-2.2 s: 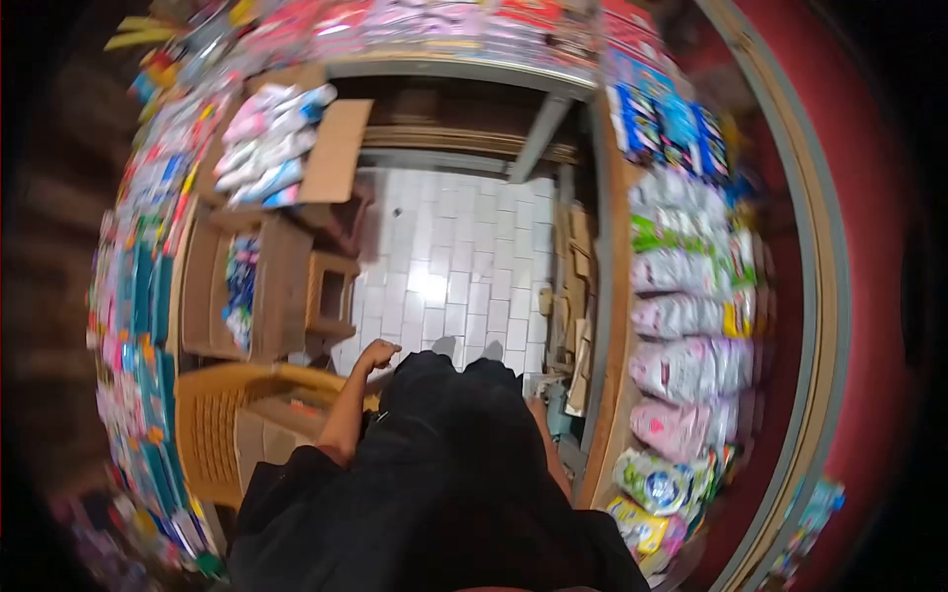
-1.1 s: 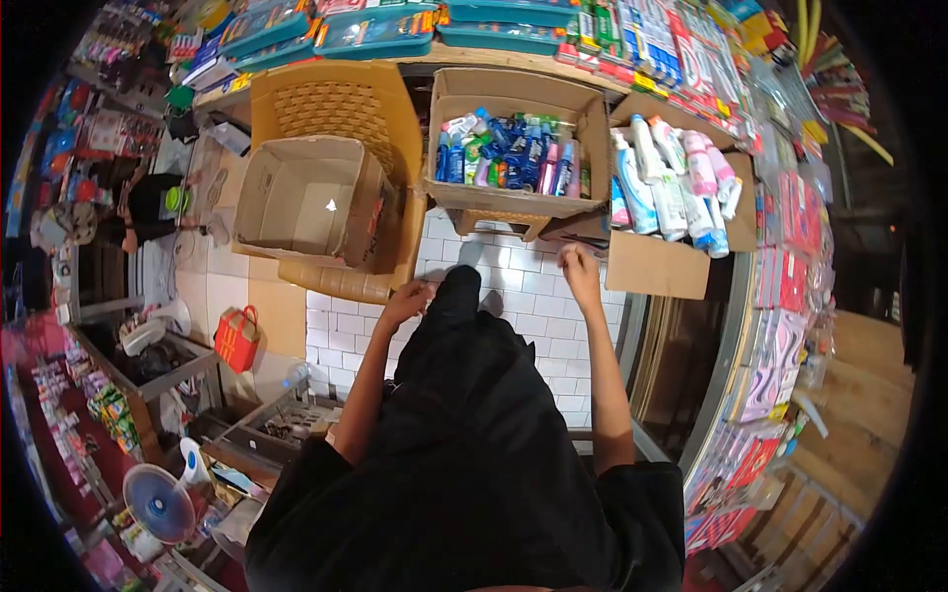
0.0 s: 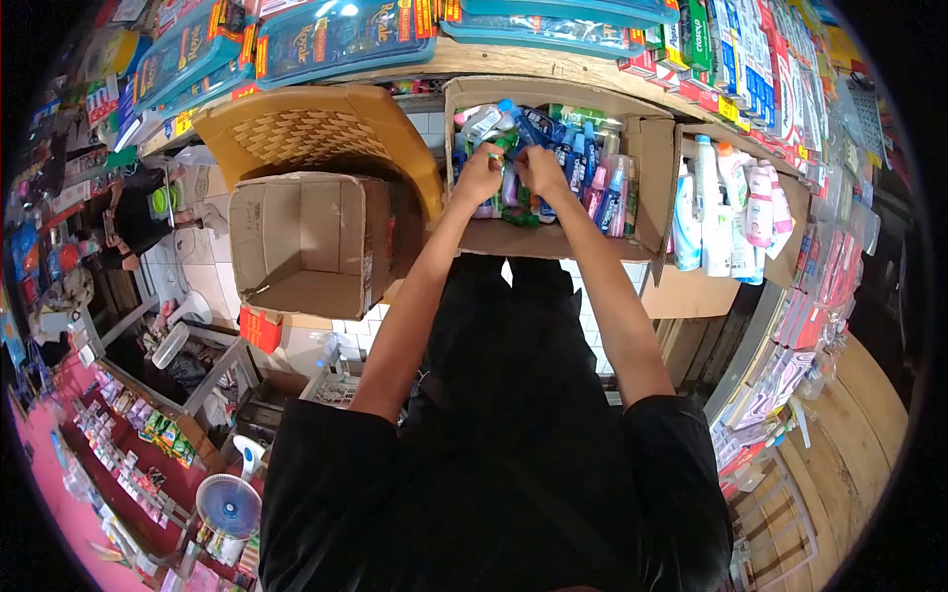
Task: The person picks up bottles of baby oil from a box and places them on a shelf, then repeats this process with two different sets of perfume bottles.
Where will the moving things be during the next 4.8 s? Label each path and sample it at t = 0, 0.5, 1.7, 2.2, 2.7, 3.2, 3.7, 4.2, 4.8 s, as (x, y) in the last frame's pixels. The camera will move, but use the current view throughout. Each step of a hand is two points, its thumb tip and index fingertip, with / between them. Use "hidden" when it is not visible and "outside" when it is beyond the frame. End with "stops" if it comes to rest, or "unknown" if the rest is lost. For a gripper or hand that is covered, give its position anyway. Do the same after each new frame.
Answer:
small green bottle: hidden (505, 145) (516, 167) (493, 159) (496, 172) (497, 169) (494, 161) (511, 152) (504, 155)
small green bottle: hidden (526, 186) (542, 182) (520, 168) (523, 170) (525, 165) (520, 156) (537, 149) (529, 150)
small green bottle: hidden hidden hidden hidden hidden hidden hidden (524, 194) (501, 194)
left hand: (498, 164)/(498, 150) (500, 159)/(500, 141) (527, 176)/(528, 153) (520, 160)/(519, 147) (479, 139)/(521, 145) (462, 132)/(517, 139) (454, 125)/(509, 129) (461, 128)/(522, 127) (459, 128)/(528, 120)
right hand: (519, 165)/(521, 163) (516, 211)/(516, 211) (548, 160)/(548, 171) (542, 148)/(537, 154) (496, 177)/(491, 170) (501, 189)/(499, 179) (513, 206)/(512, 194) (530, 202)/(539, 181) (542, 193)/(537, 179)

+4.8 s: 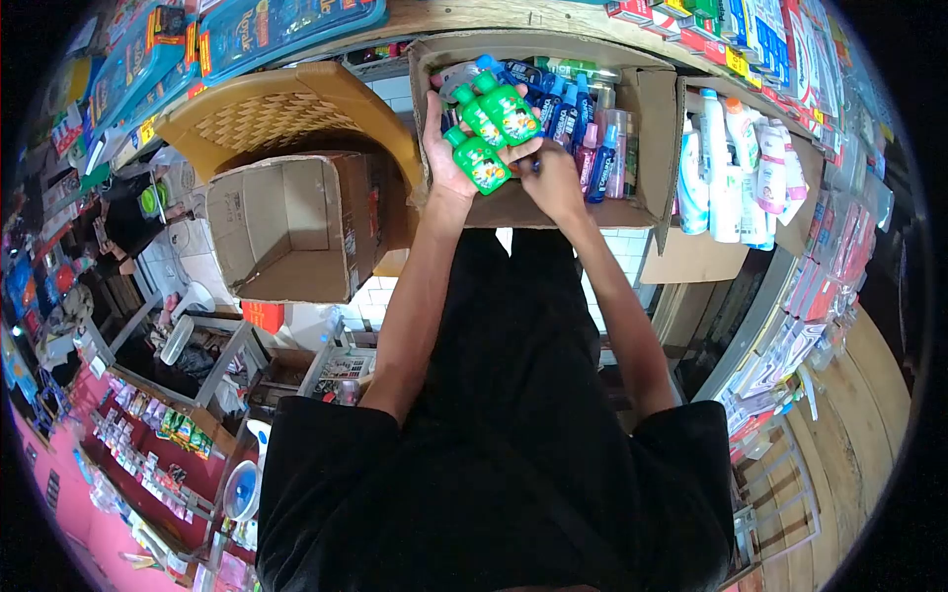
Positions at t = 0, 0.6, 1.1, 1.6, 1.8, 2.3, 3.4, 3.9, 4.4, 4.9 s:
small green bottle: (478, 118) (471, 129) (469, 129) (491, 136) (500, 125) (509, 135) (603, 317) (566, 444) (517, 497) (482, 522)
small green bottle: (507, 111) (501, 120) (499, 121) (515, 121) (533, 135) (542, 149) (613, 337) (564, 457) (508, 507) (472, 529)
small green bottle: (478, 163) (470, 172) (465, 173) (481, 176) (483, 186) (487, 198) (553, 337) (536, 441) (511, 490) (494, 518)
small orange bottle: hidden hidden (549, 158) (550, 162) (502, 161) (499, 174) (575, 328) (550, 442) (514, 493) (489, 520)
left hand: (424, 93)/(503, 77) (416, 104)/(489, 87) (409, 104)/(491, 87) (437, 106)/(511, 100) (449, 109)/(517, 109) (478, 117)/(521, 125) (604, 290)/(623, 310) (584, 435)/(579, 448) (538, 496)/(518, 501) (497, 527)/(478, 524)
right hand: (528, 156)/(522, 140) (500, 160)/(477, 137) (533, 161)/(542, 146) (544, 180)/(566, 150) (506, 197)/(497, 173) (541, 205)/(554, 185) (624, 362)/(629, 340) (558, 472)/(569, 462) (501, 513)/(505, 508) (469, 532)/(464, 527)

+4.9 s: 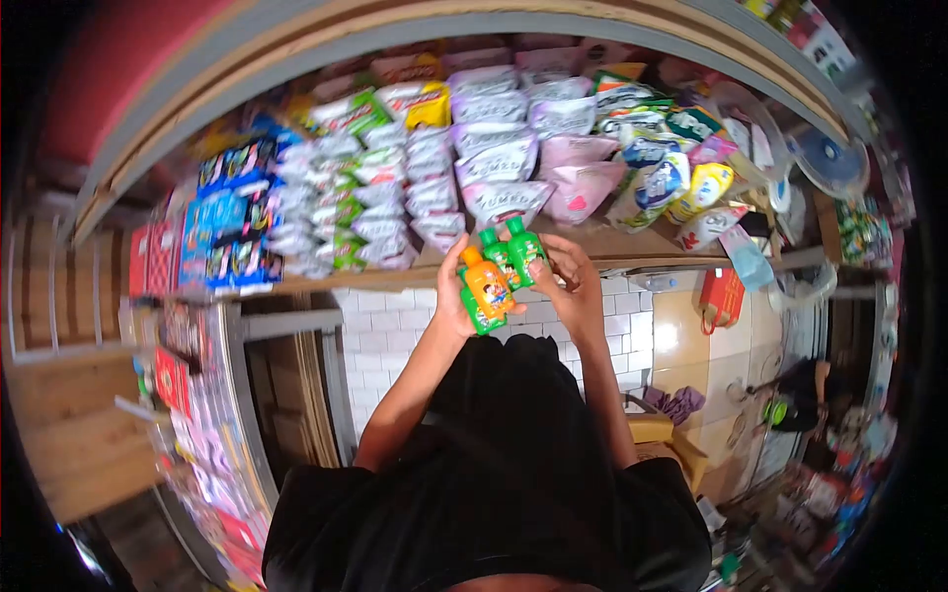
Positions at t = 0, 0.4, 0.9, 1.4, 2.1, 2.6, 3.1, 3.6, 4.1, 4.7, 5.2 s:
small green bottle: (499, 258) (560, 218) (622, 142) outside hidden hidden hidden hidden hidden outside outside
small green bottle: (526, 253) (585, 226) (669, 146) (758, 4) outside outside outside outside stops
small green bottle: (478, 311) (526, 265) (589, 194) (684, 73) outside outside outside outside outside outside outside
small orange bottle: (487, 286) (547, 236) (623, 146) outside hidden hidden hidden hidden hidden outside outside
left hand: (460, 235)/(508, 236) (532, 180)/(579, 196) (578, 89)/(645, 120) outside unknown
right hand: (534, 266)/(542, 239) (587, 233)/(601, 211) (676, 145)/(683, 118) (748, 3)/outside outside outside outside unknown

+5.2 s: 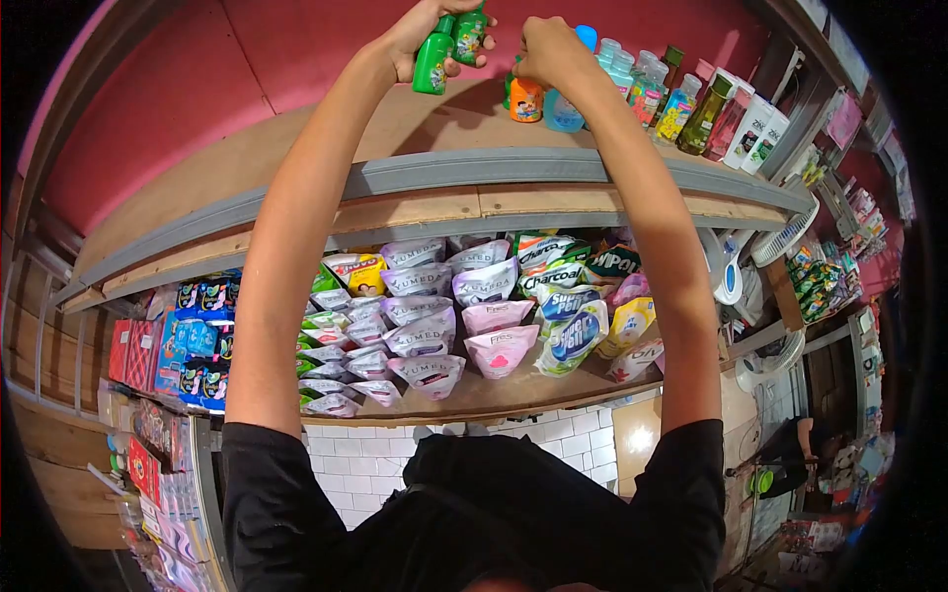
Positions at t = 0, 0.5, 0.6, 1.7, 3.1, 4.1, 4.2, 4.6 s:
small green bottle: (470, 33) (474, 36) (474, 36) (523, 75) (532, 107) stops
small green bottle: (432, 59) (432, 63) (433, 64) (419, 67) (436, 73) (535, 108) (538, 112) (542, 121)
left hand: outside/(492, 23) outside/(492, 33) outside/(492, 34) outside/(453, 34) outside/(497, 41) (524, 79)/(521, 67) (521, 80)/(519, 72) (513, 81)/(515, 72)
right hand: (521, 63)/(535, 61) (516, 57)/(540, 55) (515, 31)/(533, 29) (523, 29)/(540, 33) (523, 39)/(557, 45) (529, 68)/(536, 59) (536, 77)/(541, 65) (539, 91)/(545, 81)

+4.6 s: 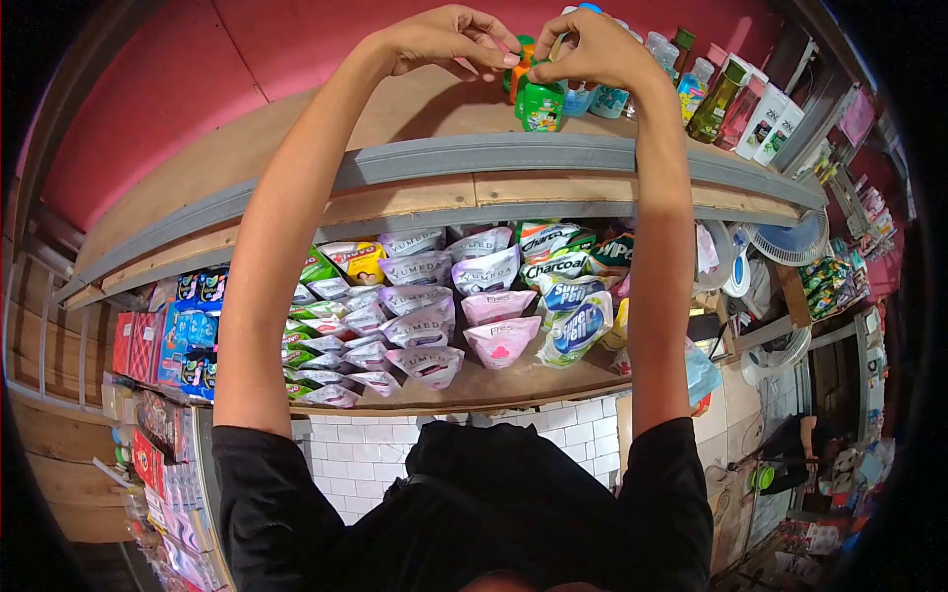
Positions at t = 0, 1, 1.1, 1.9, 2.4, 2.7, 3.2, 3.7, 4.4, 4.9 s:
small green bottle: (523, 47) (523, 47) (523, 47) (523, 47) (511, 65) (510, 62) (506, 57) (516, 54) stops
left hand: (510, 61)/(513, 52) (509, 67)/(512, 59) (508, 67)/(512, 60) (475, 44)/(489, 42) (497, 47)/(517, 38) (500, 34)/(513, 35) (499, 35)/(514, 33) (504, 22)/(517, 11) (507, 55)/(541, 52) (497, 48)/(526, 45)
right hand: (538, 72)/(546, 61) (538, 91)/(557, 65) (540, 86)/(562, 66) (537, 6)/(542, 8) (527, 45)/(538, 33) (527, 49)/(530, 32) (513, 37)/(514, 23) (522, 18)/(537, 9) (541, 77)/(577, 80) (539, 64)/(572, 76)

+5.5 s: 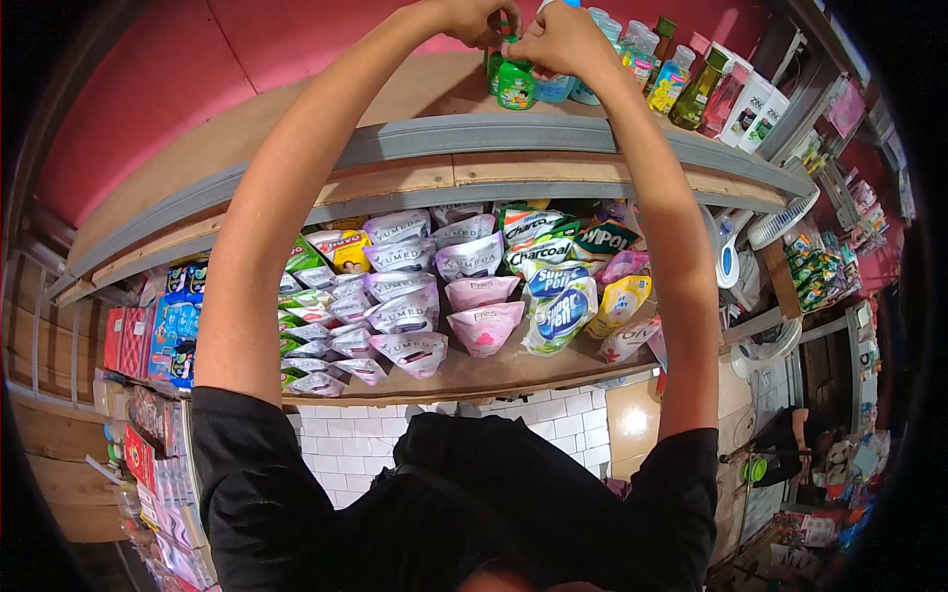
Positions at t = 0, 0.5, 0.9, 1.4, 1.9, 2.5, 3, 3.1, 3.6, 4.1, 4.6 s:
left hand: (483, 35)/(506, 34) (486, 40)/(509, 36) (489, 39)/(511, 38) (478, 33)/(511, 23) (469, 102)/(460, 99) (451, 433)/(431, 437) (380, 443)/(373, 453) (380, 440)/(372, 446) (376, 431)/(366, 431) (401, 438)/(393, 432) (435, 496)/(430, 490)
right hand: (512, 47)/(544, 57) (520, 56)/(544, 53) (521, 60)/(537, 54) (519, 64)/(535, 53) (682, 96)/(653, 103) (544, 443)/(541, 457) (519, 483)/(522, 487) (513, 472)/(516, 475) (460, 508)/(458, 511) (399, 543)/(396, 545) (386, 581)/(381, 577)

